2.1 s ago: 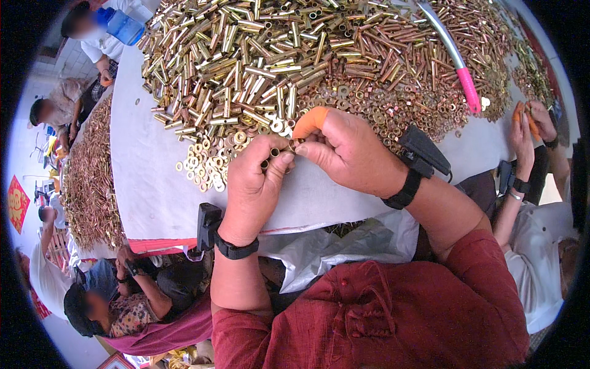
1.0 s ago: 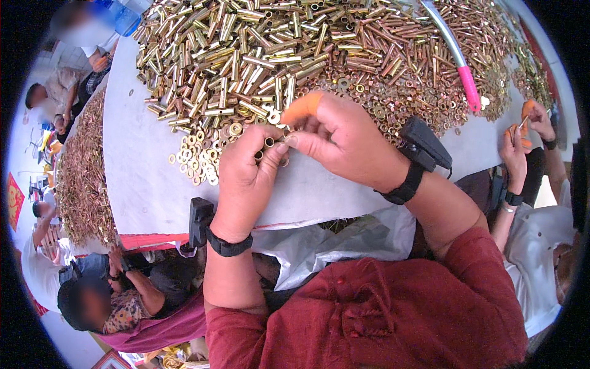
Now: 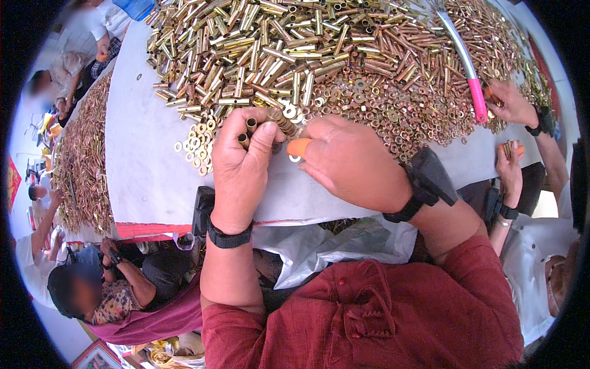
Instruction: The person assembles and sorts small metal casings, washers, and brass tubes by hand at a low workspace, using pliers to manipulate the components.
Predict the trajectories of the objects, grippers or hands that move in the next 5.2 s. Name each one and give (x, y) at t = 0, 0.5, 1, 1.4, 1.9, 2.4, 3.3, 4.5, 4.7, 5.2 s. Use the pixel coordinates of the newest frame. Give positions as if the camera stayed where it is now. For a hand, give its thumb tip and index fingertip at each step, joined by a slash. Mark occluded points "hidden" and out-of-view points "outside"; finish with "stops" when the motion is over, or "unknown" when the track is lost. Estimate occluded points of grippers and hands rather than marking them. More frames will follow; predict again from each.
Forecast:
bunch of brass tubes: (247, 132) (247, 133) (283, 144) (284, 145) (280, 141) (275, 139) (255, 133) (270, 133) (277, 130) (291, 124)
brass sleeve anchor bolt: (275, 116) (275, 118) (303, 135) (307, 138) (307, 130) (301, 126) hidden hidden hidden hidden
left hand: (271, 121)/(271, 117) (269, 125)/(269, 124) (301, 145)/(294, 138) (304, 149)/(297, 141) (300, 141)/(296, 136) (296, 136)/(293, 132) (282, 136)/(285, 116) (293, 129)/(287, 125) (310, 123)/(307, 106) (311, 118)/(305, 107)
right hand: (314, 158)/(311, 151) (348, 126)/(344, 116) (332, 133)/(323, 116) (321, 140)/(317, 124) (323, 124)/(323, 124) (324, 115)/(315, 121) (339, 96)/(325, 83) (396, 72)/(396, 52) (392, 74)/(389, 54) (388, 70)/(387, 60)

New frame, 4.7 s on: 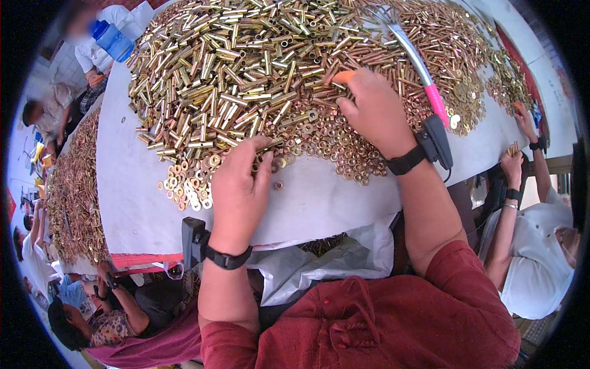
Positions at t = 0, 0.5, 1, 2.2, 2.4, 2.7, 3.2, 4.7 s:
bunch of brass tubes: (240, 167) (253, 160) (223, 166) (231, 168) (227, 173) (231, 168) (241, 169) (248, 168)
copper-colored threaded bolt: hidden hidden hidden (279, 154) (278, 165) (259, 166) (258, 161) (262, 160)
left hand: (269, 157)/(265, 142) (270, 152)/(264, 143) (238, 150)/(255, 155) (258, 166)/(253, 155) (255, 167)/(250, 155) (243, 163)/(253, 155) (257, 169)/(256, 167) (265, 168)/(261, 168)
right hand: (345, 98)/(341, 80) (340, 96)/(338, 86) (339, 96)/(339, 90) (312, 146)/(300, 141) (298, 165)/(286, 152) (273, 184)/(263, 146) (290, 166)/(284, 156) (286, 146)/(281, 156)

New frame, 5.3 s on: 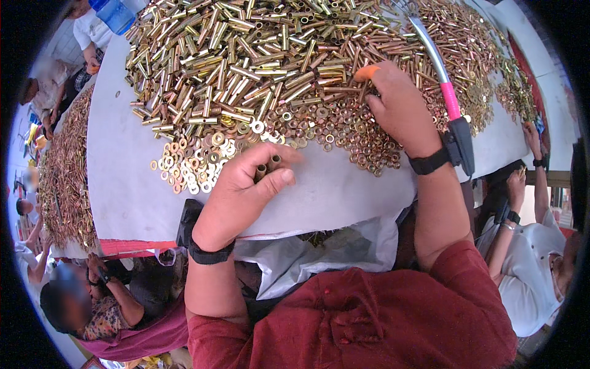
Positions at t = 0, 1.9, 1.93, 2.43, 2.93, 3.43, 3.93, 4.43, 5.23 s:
copper-colored threaded bolt: (363, 92) (251, 145) (247, 143) (237, 130) (268, 146) (260, 136) (269, 137) (279, 145) (264, 147)
flat brass washer: (261, 173) (261, 173) (261, 173) (261, 173) (267, 147) (258, 137) (267, 138) (273, 147) hidden
left hand: (295, 181)/(299, 168) (249, 144)/(255, 141) (249, 144)/(256, 144) (234, 138)/(247, 133) (269, 157)/(269, 156) (257, 147)/(259, 148) (266, 148)/(265, 146) (273, 156)/(268, 153) (257, 152)/(253, 159)
right hand: (372, 95)/(364, 78) (272, 162)/(261, 124) (271, 164)/(261, 125) (272, 182)/(277, 167) (282, 144)/(279, 133) (320, 135)/(322, 121) (311, 121)/(317, 111) (295, 144)/(282, 132) (268, 155)/(277, 139)

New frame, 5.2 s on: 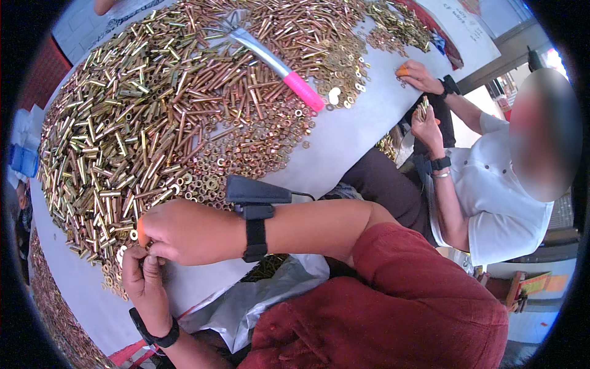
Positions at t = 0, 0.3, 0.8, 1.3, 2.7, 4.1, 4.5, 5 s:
copper-colored threaded bolt: (149, 247) (146, 244) (141, 238) (144, 238) hidden hidden hidden hidden
brass sleeve anchor bolt: hidden hidden hidden hidden (147, 219) hidden (166, 223) (168, 224)
left hand: (149, 252)/(152, 257) (149, 256)/(153, 258) (145, 247)/(147, 249) (149, 246)/(150, 248) (148, 232)/(140, 225) (116, 250)/(124, 254) (167, 238)/(165, 235) (167, 235)/(163, 231)
right hand: (150, 256)/(152, 238) (141, 258)/(155, 238) (146, 241)/(151, 247) (149, 226)/(147, 229) (165, 208)/(161, 196) (168, 253)/(170, 245) (168, 213)/(167, 209) (165, 209)/(164, 211)

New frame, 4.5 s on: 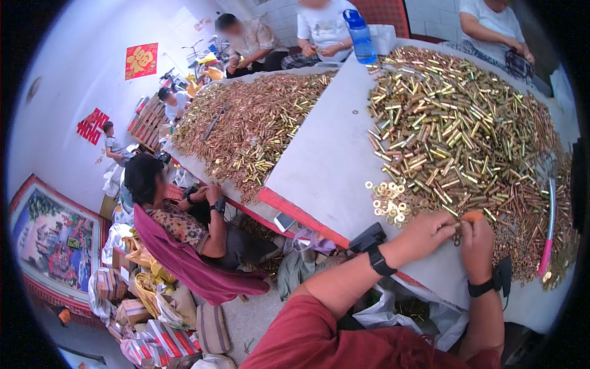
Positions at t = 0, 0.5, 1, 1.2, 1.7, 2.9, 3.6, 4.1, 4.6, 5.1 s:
brass sleeve anchor bolt: (458, 224) (459, 226) (461, 226) hidden hidden (473, 227) (469, 231) (470, 228) (470, 227) hidden
left hand: (451, 230)/(448, 227) (454, 230)/(451, 224) (456, 231)/(453, 226) (459, 231)/(456, 226) (457, 221)/(454, 216) (457, 231)/(452, 223) (458, 237)/(453, 229) (458, 234)/(455, 227) stops
right hand: (465, 222)/(465, 220) (466, 219)/(464, 218) (471, 226)/(467, 220) (471, 227)/(468, 222) (467, 241)/(469, 231) (486, 233)/(486, 221) (482, 233)/(481, 228) (480, 234)/(479, 225) (476, 233)/(476, 222) (484, 234)/(485, 225)

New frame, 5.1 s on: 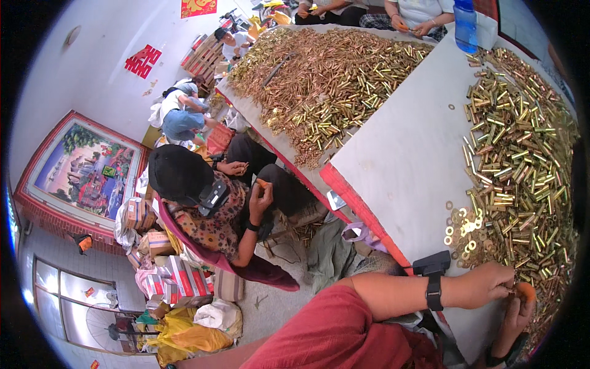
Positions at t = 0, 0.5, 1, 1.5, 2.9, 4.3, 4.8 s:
copper-colored threaded bolt: hidden hidden hidden hidden (547, 282) (505, 274) (503, 279)
left hand: (502, 296)/(503, 287) (506, 284)/(507, 277) (496, 294)/(497, 288) (494, 292)/(498, 283) (521, 279)/(530, 270) (511, 266)/(512, 259) (510, 266)/(510, 261)
right hand: (516, 299)/(520, 289) (520, 295)/(524, 278) (504, 300)/(509, 288) (494, 312)/(502, 304) (543, 294)/(547, 284) (499, 293)/(505, 280) (498, 294)/(527, 262)

